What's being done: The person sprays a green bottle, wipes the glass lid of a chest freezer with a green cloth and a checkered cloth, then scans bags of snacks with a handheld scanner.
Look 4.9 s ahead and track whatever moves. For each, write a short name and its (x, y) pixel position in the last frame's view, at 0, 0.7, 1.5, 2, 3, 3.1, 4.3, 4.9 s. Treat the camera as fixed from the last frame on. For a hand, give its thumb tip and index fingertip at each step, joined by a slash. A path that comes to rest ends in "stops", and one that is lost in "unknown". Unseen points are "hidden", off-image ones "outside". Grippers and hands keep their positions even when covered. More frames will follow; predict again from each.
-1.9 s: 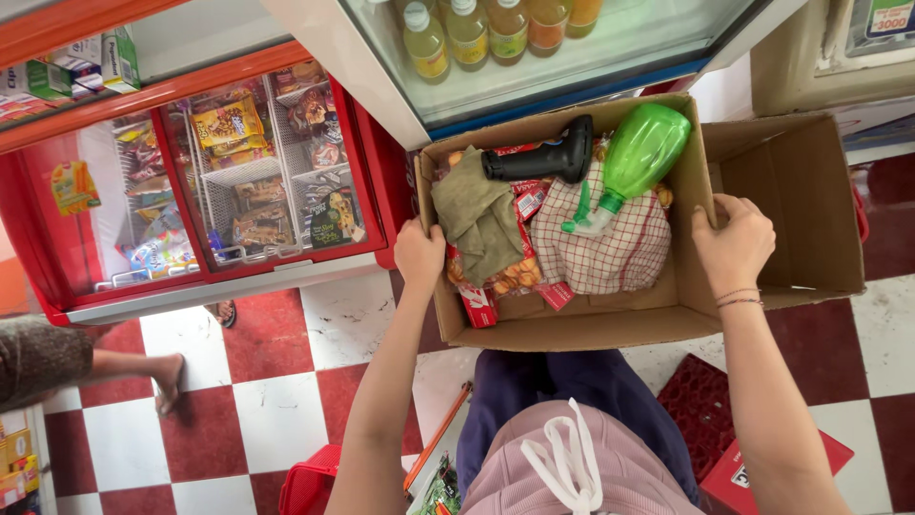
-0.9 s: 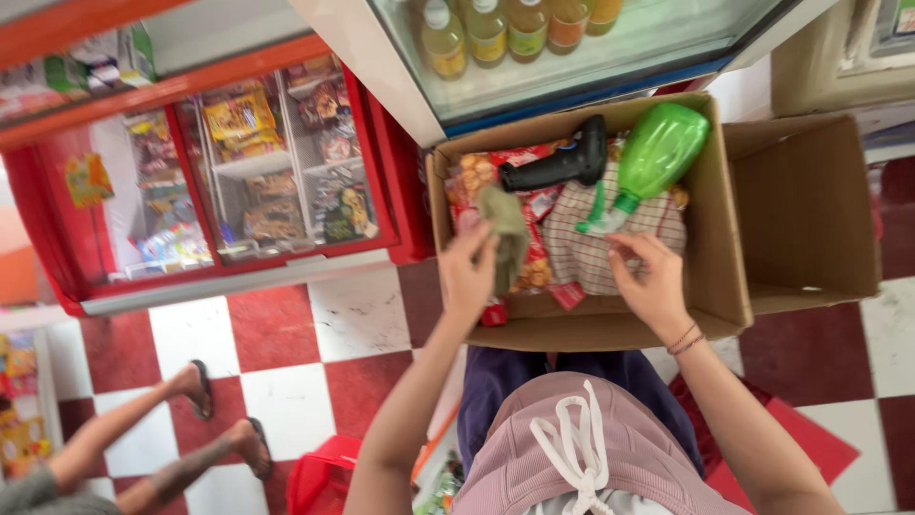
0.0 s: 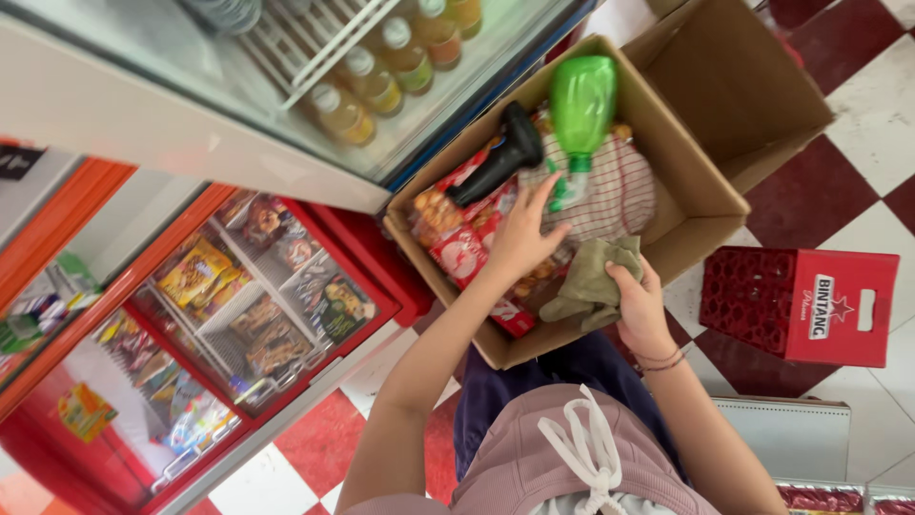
green spray bottle: (580, 114) (547, 239) (500, 303) (360, 364) (340, 341) (346, 338) (379, 349) (339, 392)
olive green cloth: (595, 279) (565, 232) stops
left hand: (562, 231)/(558, 182) (443, 200)/(408, 174) (548, 434)/(474, 289) (304, 324)/(304, 321) (287, 300)/(293, 301) (295, 297)/(299, 296) (337, 305)/(341, 305) (288, 357)/(292, 356)
right hand: (611, 265)/(605, 251) (630, 248)/(612, 209) (541, 325)/(512, 257) (362, 400)/(344, 329) (322, 378)/(315, 323) (326, 374)/(323, 318) (359, 381)/(357, 327) (327, 425)/(314, 374)

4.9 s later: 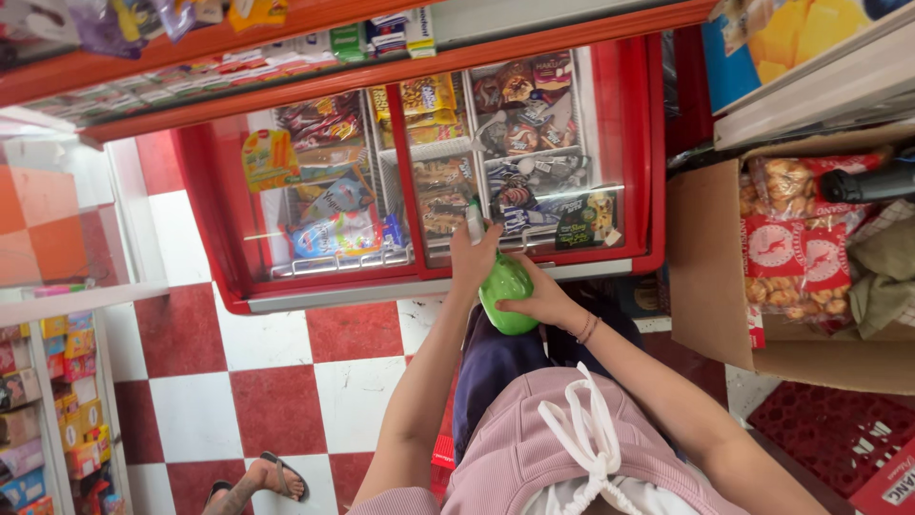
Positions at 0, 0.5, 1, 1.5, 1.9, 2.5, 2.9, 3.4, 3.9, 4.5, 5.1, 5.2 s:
green spray bottle: (503, 288) (511, 290) (493, 278) (376, 260) (335, 263) (352, 275) (358, 278) (495, 270) (729, 299) (743, 325) (733, 345) (733, 345)
olive green cloth: (886, 278) (886, 278) (886, 278) (886, 278) (886, 278) (886, 278) (886, 278) (886, 278) (886, 278) (866, 256) (877, 283) (838, 280)
left hand: (497, 226)/(492, 228) (500, 232)/(495, 234) (478, 216)/(471, 214) (356, 197)/(357, 199) (307, 205)/(309, 206) (345, 214)/(347, 219) (348, 221)/(347, 218) (518, 243)/(521, 196) (778, 250)/(777, 250) (764, 282)/(763, 219) (801, 273)/(802, 220) (761, 258)/(770, 229)
right hand: (499, 308)/(503, 256) (509, 314)/(508, 260) (487, 300)/(488, 246) (360, 280)/(373, 226) (314, 285)/(328, 233) (329, 288)/(354, 243) (336, 297)/(356, 246) (465, 292)/(517, 244) (791, 319)/(808, 301) (836, 280)/(849, 287) (913, 320)/(896, 265) (891, 321)/(876, 259)

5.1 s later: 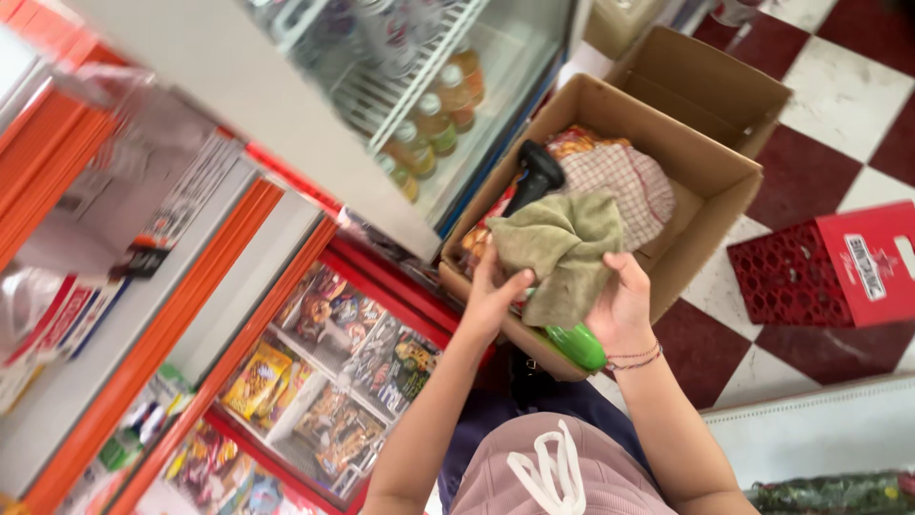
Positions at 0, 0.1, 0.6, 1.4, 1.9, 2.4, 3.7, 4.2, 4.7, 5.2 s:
olive green cloth: (560, 253) (535, 273) (391, 348) (347, 392) (328, 410) (386, 384) (348, 389) (363, 379) (330, 339) (350, 315)
left hand: (532, 273)/(515, 229) (503, 282)/(499, 254) (337, 374)/(328, 356) (268, 397)/(251, 390) (230, 390)/(213, 385) (316, 365)/(334, 357) (295, 388)/(274, 393) (348, 360)/(323, 344) (314, 318)/(289, 304) (334, 292)/(306, 275)
right hand: (607, 256)/(576, 222) (589, 271)/(553, 234) (449, 335)/(447, 301) (431, 407)/(407, 379) (418, 401)/(411, 400) (416, 375)/(379, 364) (352, 341)/(342, 328) (365, 365)/(341, 344) (323, 322)/(300, 302) (348, 294)/(331, 270)

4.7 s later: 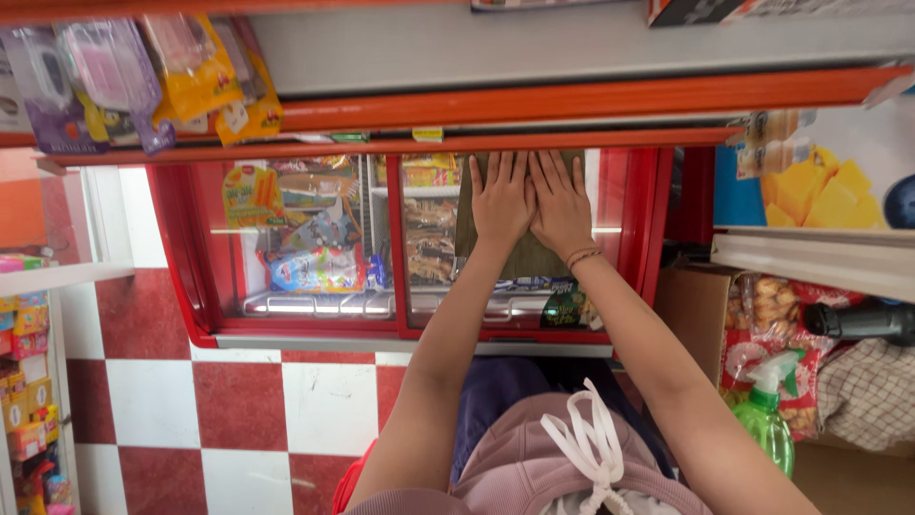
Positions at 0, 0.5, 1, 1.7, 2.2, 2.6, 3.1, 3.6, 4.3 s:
olive green cloth: (520, 212) (556, 209) (560, 257) (504, 199) (461, 278) (421, 205) (434, 273) (511, 275) (569, 254)
left hand: (527, 180)/(522, 146) (570, 179)/(569, 139) (567, 238)/(572, 203) (514, 160)/(511, 130) (463, 277)/(460, 245) (425, 164)/(421, 129) (438, 271)/(432, 236) (520, 266)/(523, 230) (606, 259)/(606, 222)
right hand: (533, 193)/(534, 155) (572, 190)/(584, 155) (570, 252)/(584, 219) (512, 173)/(522, 136) (472, 289)/(470, 255) (429, 185)/(429, 140) (444, 284)/(441, 247) (522, 278)/(527, 242) (620, 269)/(628, 239)

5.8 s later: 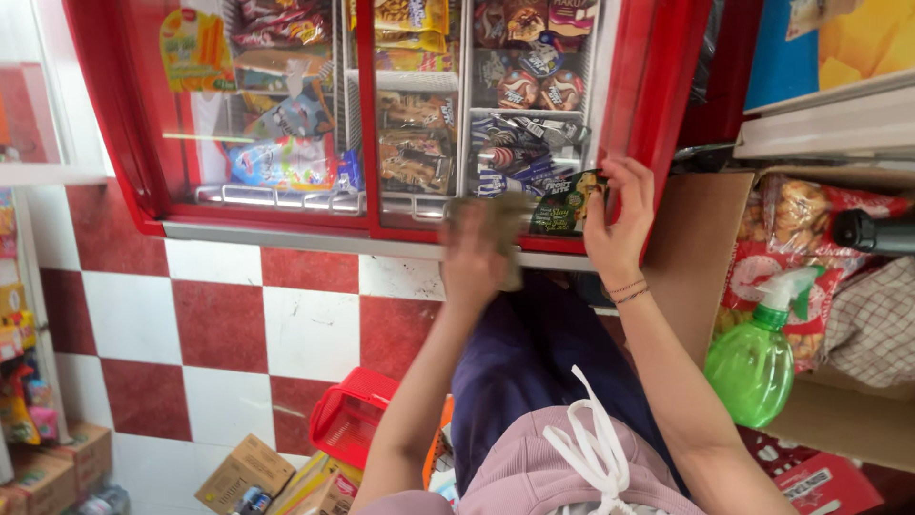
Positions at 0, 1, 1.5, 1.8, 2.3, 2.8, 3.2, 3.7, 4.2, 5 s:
olive green cloth: (486, 237) (347, 192) (303, 85) (230, 134) (232, 92) (227, 79) (294, 87) (238, 110) (190, 170) (140, 101)
left hand: (499, 250)/(491, 214) (345, 188)/(306, 162) (330, 84)/(296, 31) (245, 115)/(189, 92) (264, 64)/(232, 20) (245, 51)/(207, 11) (331, 78)/(323, 38) (269, 95)/(245, 59) (209, 158)/(179, 142) (145, 69)/(90, 27)
right hand: (600, 191)/(604, 165) (434, 179)/(427, 158) (352, 123)/(341, 86) (341, 109)/(333, 67) (345, 114)/(339, 69) (342, 106)/(343, 64) (337, 107)/(340, 67) (335, 104)/(342, 72) (344, 107)/(345, 70) (290, 149)/(283, 114)

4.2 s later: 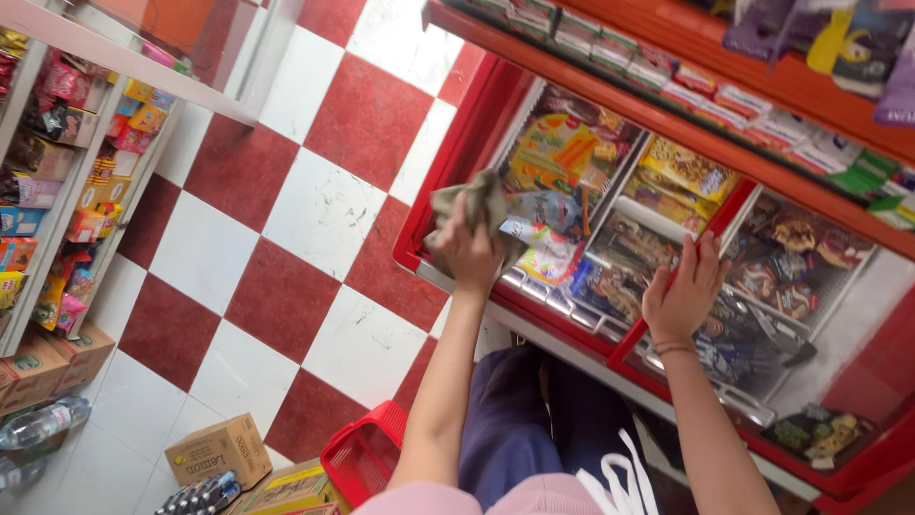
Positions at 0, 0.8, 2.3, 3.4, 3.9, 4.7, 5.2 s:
olive green cloth: (470, 225) (481, 154) (501, 288) (675, 257) (671, 350) (861, 325) (794, 451)
left hand: (492, 222)/(480, 198) (502, 131)/(499, 86) (491, 295)/(495, 279) (720, 259)/(741, 218) (673, 388)/(709, 395) (879, 356)/outside (819, 441)/(808, 438)
right hand: (667, 263)/(687, 234) (580, 262)/(591, 227) (608, 262)/(618, 234) (722, 357)/(750, 340) (785, 384)/(807, 363) outside outside

